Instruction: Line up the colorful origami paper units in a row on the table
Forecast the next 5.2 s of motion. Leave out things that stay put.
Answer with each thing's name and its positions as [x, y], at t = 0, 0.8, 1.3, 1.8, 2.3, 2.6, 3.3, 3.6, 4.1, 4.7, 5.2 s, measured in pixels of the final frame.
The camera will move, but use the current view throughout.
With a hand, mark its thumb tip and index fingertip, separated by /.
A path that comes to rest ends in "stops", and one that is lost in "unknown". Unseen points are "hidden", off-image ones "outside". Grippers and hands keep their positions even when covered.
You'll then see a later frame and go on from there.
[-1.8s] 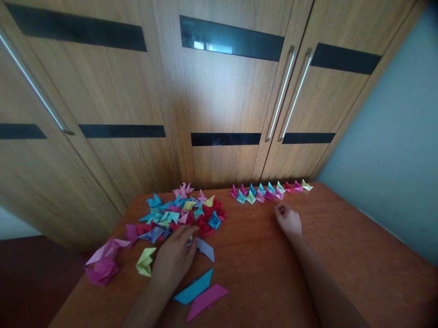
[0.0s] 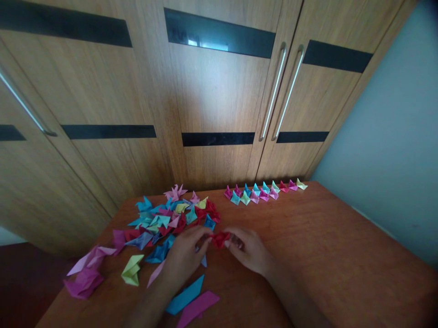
red origami boat: [220, 240] [285, 197] stops
red origami boat: [198, 222] [198, 222] [198, 222] [198, 222] [198, 222] [198, 222] [192, 228] [202, 236] [213, 240] [299, 193] [293, 190]
left hand: [208, 239]/[214, 238] [202, 244]/[208, 236] [198, 244]/[205, 237] [197, 243]/[203, 236] [178, 230]/[181, 222] [179, 233]/[182, 222] [184, 233]/[190, 229] [195, 237]/[201, 232] [206, 245]/[214, 234] stops
right hand: [228, 242]/[223, 237] [289, 202]/[290, 203] [285, 197]/[289, 199] [285, 197]/[289, 198] [285, 204]/[283, 205] [248, 212]/[246, 214] [246, 214]/[245, 216] [240, 220]/[240, 220] [225, 239]/[224, 242] [302, 198]/[305, 199] [294, 194]/[297, 194]

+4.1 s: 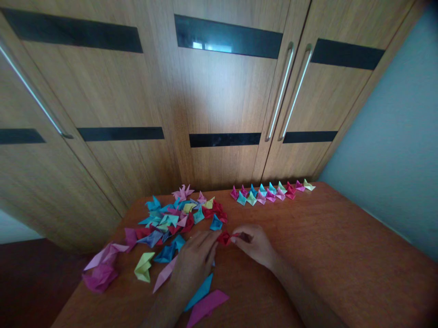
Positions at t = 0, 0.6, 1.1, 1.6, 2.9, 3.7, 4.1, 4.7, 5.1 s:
red origami boat: [224, 239] [307, 194] [301, 191] stops
red origami boat: [173, 230] [173, 230] [173, 230] [173, 230] hidden [223, 239] [225, 238] [288, 204] [310, 193]
left hand: [214, 244]/[222, 233] [214, 246]/[223, 234] [215, 247]/[222, 235] [209, 242]/[216, 228] [168, 225]/[171, 220] [214, 240]/[218, 233] [218, 243]/[220, 237] stops
right hand: [233, 238]/[232, 241] [310, 199]/[313, 200] [301, 195]/[305, 195] [308, 191]/[314, 191] [241, 225]/[238, 222] [231, 238]/[230, 239] [232, 242]/[231, 237] unknown

